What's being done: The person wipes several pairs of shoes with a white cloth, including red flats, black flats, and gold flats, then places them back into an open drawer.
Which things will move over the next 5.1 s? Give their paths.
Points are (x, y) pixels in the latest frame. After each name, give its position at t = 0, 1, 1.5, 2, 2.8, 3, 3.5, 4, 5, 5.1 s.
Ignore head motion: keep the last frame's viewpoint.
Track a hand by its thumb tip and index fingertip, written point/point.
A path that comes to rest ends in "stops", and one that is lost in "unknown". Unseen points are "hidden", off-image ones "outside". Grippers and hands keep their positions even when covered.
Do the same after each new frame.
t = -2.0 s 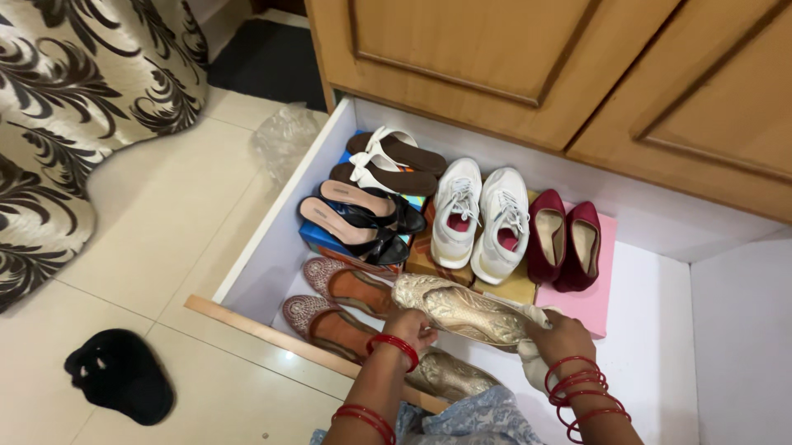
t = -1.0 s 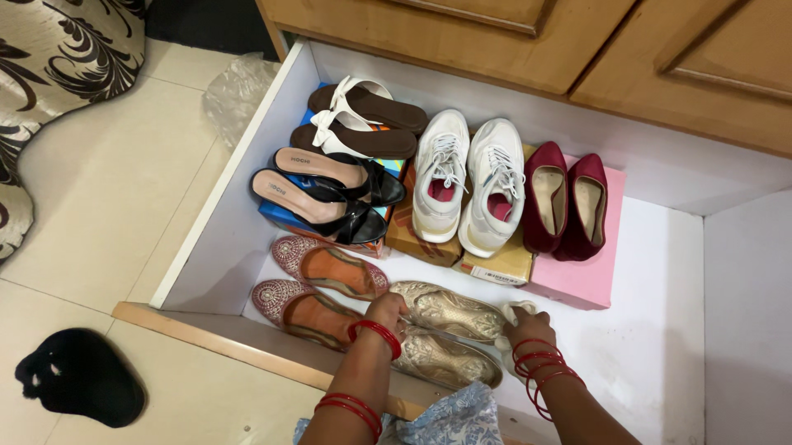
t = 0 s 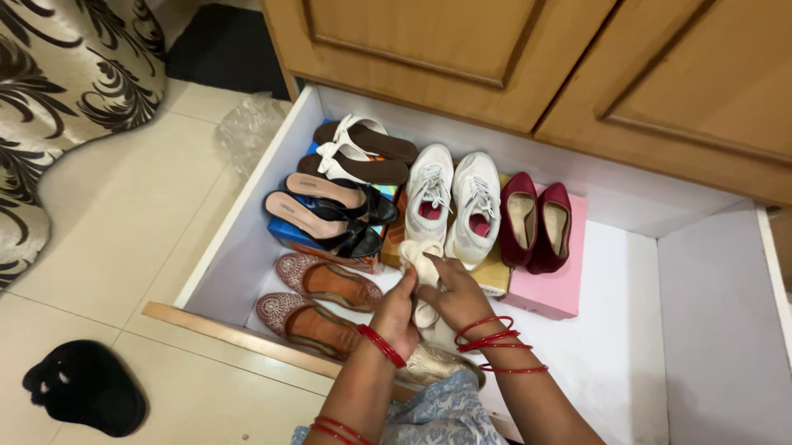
white cloth: (422, 274) outside outside outside outside outside outside outside outside outside
left hand: (409, 265)/(431, 266) (83, 436)/(137, 402) outside outside outside outside outside outside outside outside
right hand: (422, 292)/(427, 258) outside/(83, 422) outside outside outside outside outside outside outside outside

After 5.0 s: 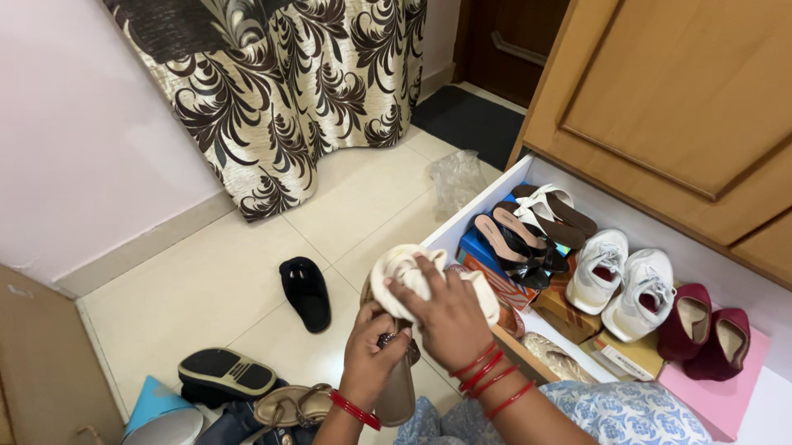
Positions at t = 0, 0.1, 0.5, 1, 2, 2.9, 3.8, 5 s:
white cloth: (418, 279) (427, 273) (419, 283) (435, 303) (484, 274) (482, 262) (445, 291) (745, 315)
tan sandal with beaded strap: (390, 352) (389, 346) (363, 304) (371, 291) (386, 293) (421, 318) (415, 317) (682, 258)
left hand: (409, 332)/(394, 341) (406, 329)/(394, 338) (361, 279)/(371, 288) (358, 288)/(365, 276) (369, 287)/(372, 280) (441, 333)/(426, 336) (404, 296)/(411, 290) (681, 250)/(682, 260)
right hand: (417, 313)/(389, 281) (431, 307)/(407, 270) (428, 333)/(411, 285) (431, 337)/(404, 301) (478, 305)/(473, 266) (483, 306)/(465, 259) (459, 325)/(441, 284) (693, 344)/(719, 300)

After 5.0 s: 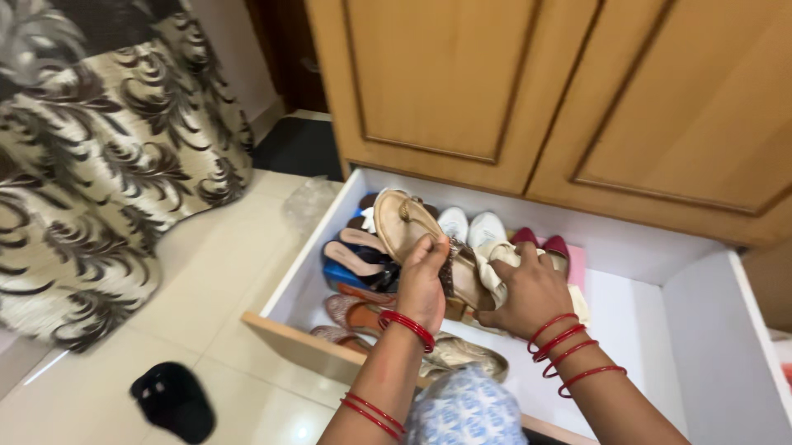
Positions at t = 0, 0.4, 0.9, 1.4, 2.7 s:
white cloth: (510, 274) (575, 311) (633, 372) (648, 405) (573, 387)
tan sandal with beaded strap: (433, 253) (519, 303) (573, 365) (586, 411) (577, 425)
left hand: (443, 240)/(447, 248) (509, 294)/(508, 297) (504, 348)/(504, 353) (496, 371)/(493, 377) (502, 358)/(501, 370)
right hand: (484, 316)/(492, 267) (565, 349)/(567, 310) (627, 411)/(613, 370) outside/(622, 405) (580, 398)/(571, 379)

